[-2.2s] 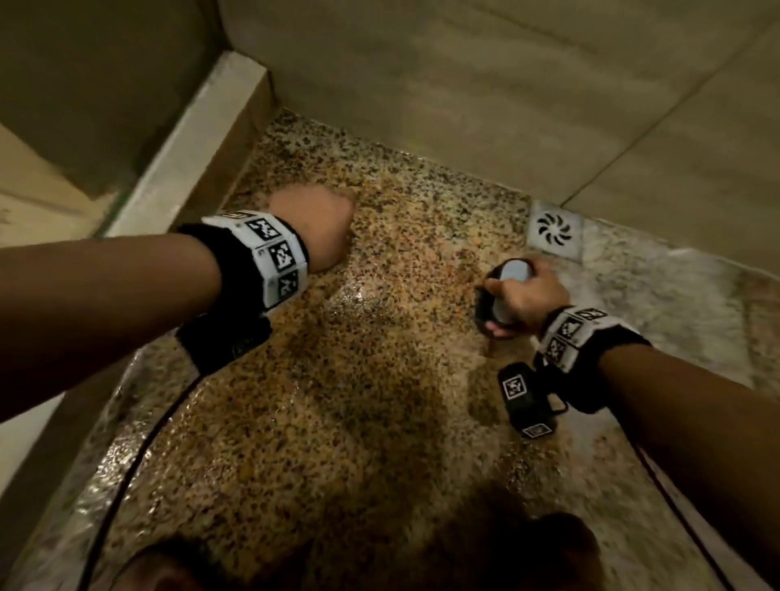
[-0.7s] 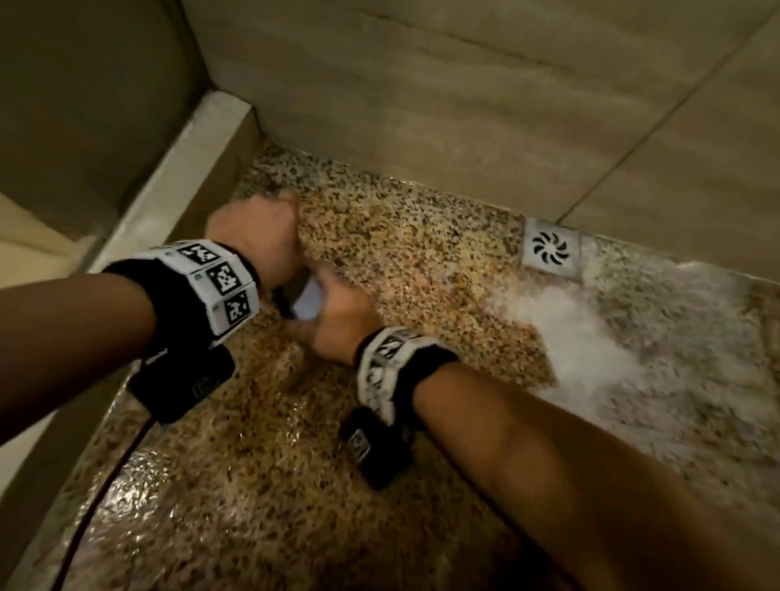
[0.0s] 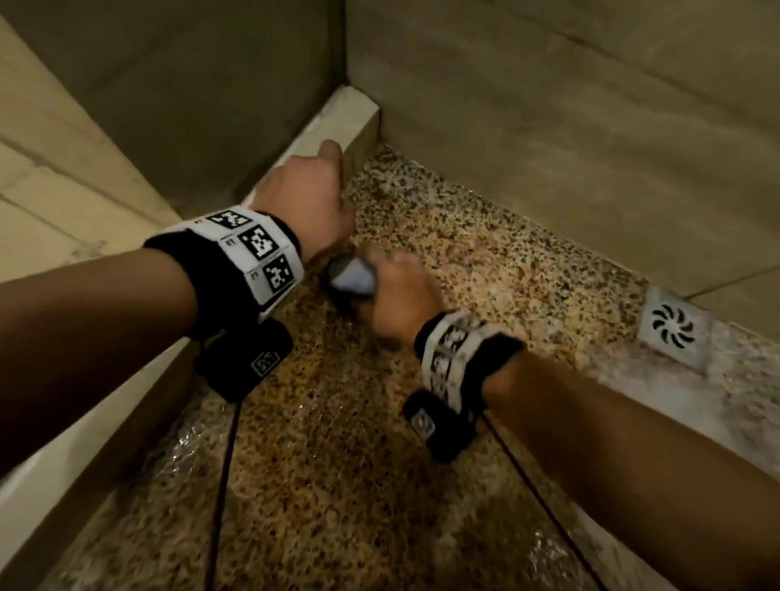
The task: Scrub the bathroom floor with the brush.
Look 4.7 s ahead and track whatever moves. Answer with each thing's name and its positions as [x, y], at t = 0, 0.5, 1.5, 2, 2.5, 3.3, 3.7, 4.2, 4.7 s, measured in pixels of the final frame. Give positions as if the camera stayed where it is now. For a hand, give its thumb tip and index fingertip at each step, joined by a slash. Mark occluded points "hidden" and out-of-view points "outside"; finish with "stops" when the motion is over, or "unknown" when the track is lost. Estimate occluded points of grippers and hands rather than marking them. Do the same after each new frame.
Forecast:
black and grey scrub brush: [351, 281] [393, 156] [333, 249] [390, 154] [461, 193] [443, 183] [515, 222] [395, 189] [321, 285]
left hand: [348, 201]/[335, 175] [344, 197]/[355, 174] [313, 149]/[325, 137] [312, 145]/[328, 140] [338, 178]/[347, 165] [386, 166]/[393, 152] [423, 164]/[430, 147] [298, 148]/[310, 133] [295, 180]/[310, 161]
right hand: [355, 303]/[361, 258] [381, 163]/[412, 150] [344, 274]/[341, 230] [376, 164]/[410, 151] [445, 200]/[480, 190] [432, 190]/[464, 181] [501, 228]/[537, 223] [383, 199]/[417, 176] [328, 302]/[327, 261]

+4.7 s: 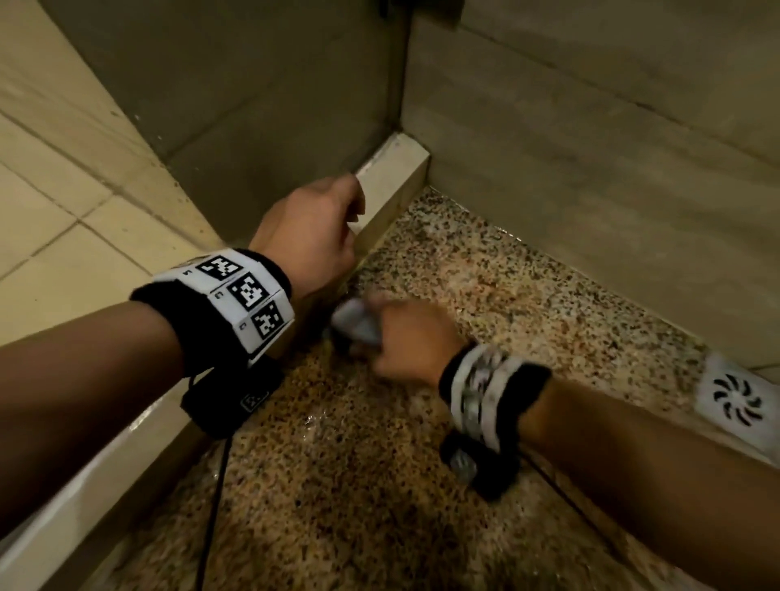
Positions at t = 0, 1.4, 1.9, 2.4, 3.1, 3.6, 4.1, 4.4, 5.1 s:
black and grey scrub brush: [357, 325] [428, 385] [568, 302] [490, 435] [539, 447] [638, 415] [583, 468] [581, 399] [551, 309]
left hand: [342, 229]/[358, 211] [416, 256]/[430, 235] [445, 322]/[458, 295] [464, 349]/[477, 317] [523, 347]/[537, 318] [536, 360]/[552, 326] [553, 374]/[573, 349] [527, 406]/[546, 365] [445, 324]/[446, 278]
right hand: [363, 344]/[364, 301] [434, 404]/[432, 350] [549, 311]/[582, 290] [498, 452]/[502, 402] [539, 465]/[556, 416] [629, 422]/[655, 395] [584, 484]/[600, 446] [575, 415]/[602, 382] [537, 321]/[584, 298]

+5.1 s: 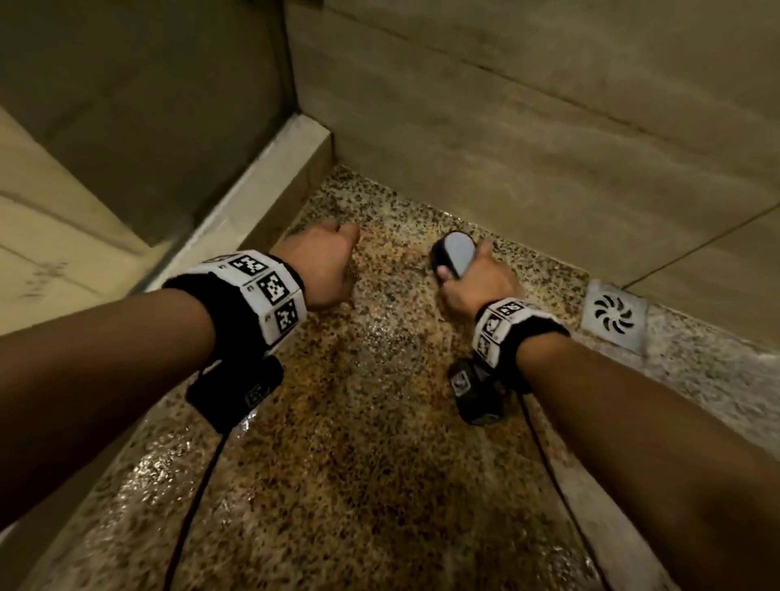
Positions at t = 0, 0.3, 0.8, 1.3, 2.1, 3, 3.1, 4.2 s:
black and grey scrub brush: [455, 257] [452, 212] [441, 241] [401, 206] [395, 195] [360, 180] [352, 171] [560, 270]
left hand: [354, 276]/[352, 236] [343, 255]/[340, 215] [373, 202]/[369, 165] [371, 169]/[369, 148] [343, 109]/[339, 87] [343, 134]/[332, 123] [351, 144]/[336, 129] [438, 189]/[431, 182]
right hand: [443, 269]/[482, 244] [441, 206]/[474, 194] [425, 240]/[462, 237] [385, 210]/[415, 213] [370, 204]/[399, 204] [345, 193]/[378, 180] [341, 188]/[367, 176] [537, 270]/[576, 276]

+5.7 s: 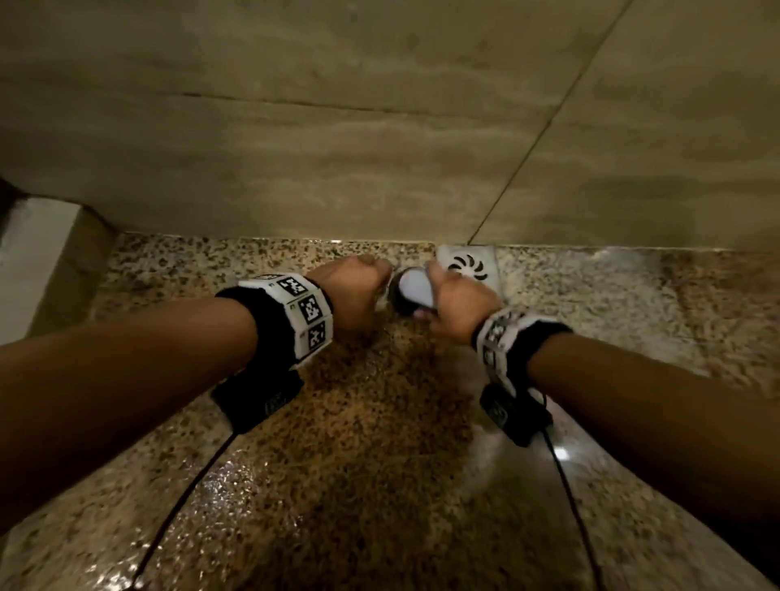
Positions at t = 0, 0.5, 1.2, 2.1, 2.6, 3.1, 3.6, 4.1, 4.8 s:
black and grey scrub brush: [414, 291] [429, 253] [316, 283] [223, 275] [439, 260] [429, 440] [439, 363] [433, 326] [396, 367]
left hand: [385, 307]/[382, 280] [354, 260]/[352, 247] [320, 241]/[314, 218] [226, 208]/[216, 190] [274, 234]/[274, 223] [418, 422]/[411, 385] [377, 312]/[350, 310] [399, 281]/[385, 281] [368, 280]/[358, 275]
right hand: [416, 310]/[427, 274] [421, 267]/[448, 240] [301, 301]/[324, 262] [202, 288]/[247, 253] [420, 252]/[449, 247] [429, 467]/[426, 409] [444, 391]/[441, 345] [436, 344]/[456, 306] [400, 392]/[404, 341]

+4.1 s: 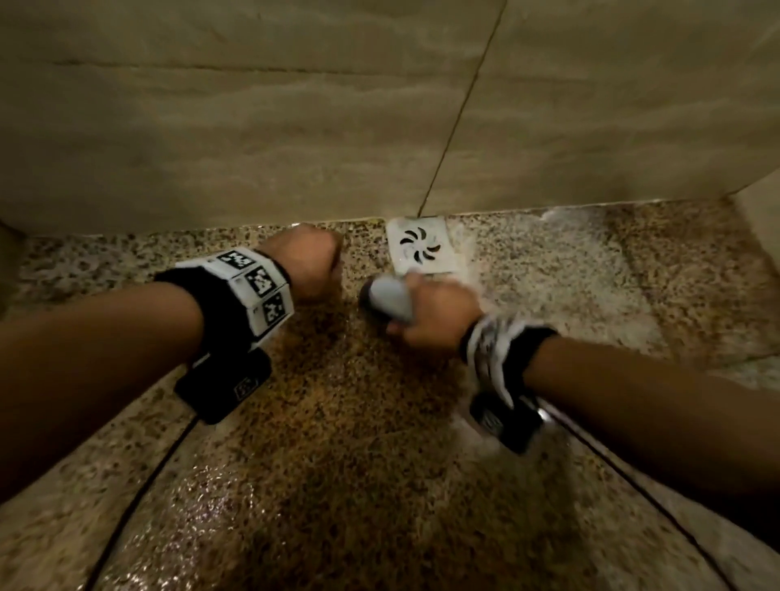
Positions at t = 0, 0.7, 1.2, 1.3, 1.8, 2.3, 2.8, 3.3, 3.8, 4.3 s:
black and grey scrub brush: [389, 302] [353, 347] [341, 349] [325, 421] [322, 435] [319, 367] [340, 260] [416, 235] [366, 331] [388, 398]
left hand: [346, 258]/[332, 260] [312, 260]/[301, 256] [291, 266]/[276, 261] [280, 272]/[260, 267] [261, 284]/[239, 276] [267, 275]/[253, 268] [285, 265]/[272, 260] [265, 268]/[255, 262] [296, 280]/[287, 285] [340, 302]/[330, 298]
right hand: [393, 320]/[410, 279] [359, 372]/[359, 320] [353, 370]/[353, 322] [349, 432]/[335, 385] [340, 444]/[331, 396] [327, 390]/[335, 339] [340, 280]/[365, 244] [403, 252]/[438, 235] [364, 361]/[379, 316] [407, 413]/[401, 373]

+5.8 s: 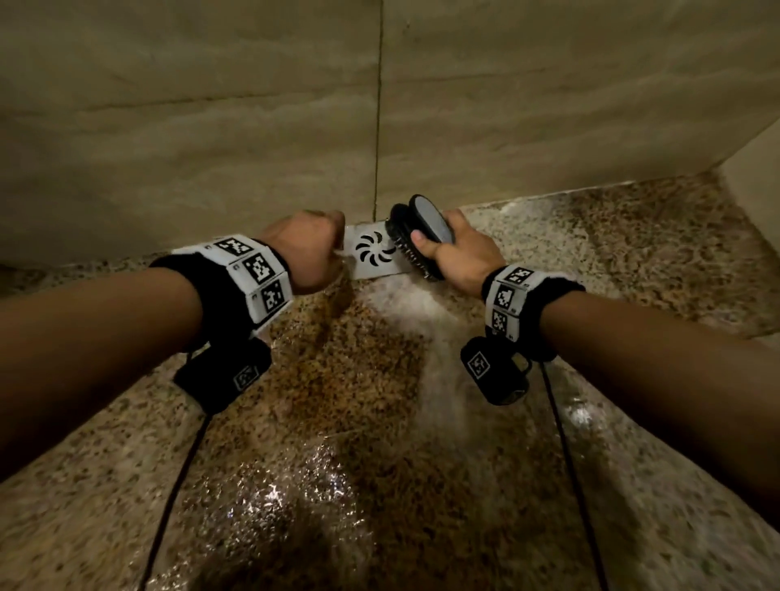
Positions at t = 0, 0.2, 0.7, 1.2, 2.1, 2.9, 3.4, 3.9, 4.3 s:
black and grey scrub brush: [420, 234] [418, 242] [539, 240] [722, 363] [558, 289] [605, 256] [551, 270] [643, 278] [550, 238]
left hand: [344, 252]/[337, 236] [356, 241]/[351, 227] [500, 238]/[499, 220] [581, 260]/[576, 250] [552, 245]/[548, 240] [524, 215]/[524, 203] [503, 211]/[504, 199] [509, 200]/[509, 194] [526, 186]/[528, 181]
right hand: [414, 230]/[432, 221] [413, 235]/[437, 237] [531, 232]/[559, 243] [698, 356]/[774, 376] [545, 292]/[588, 285] [589, 257]/[625, 263] [537, 275]/[576, 273] [626, 279]/[684, 273] [541, 245]/[568, 219]

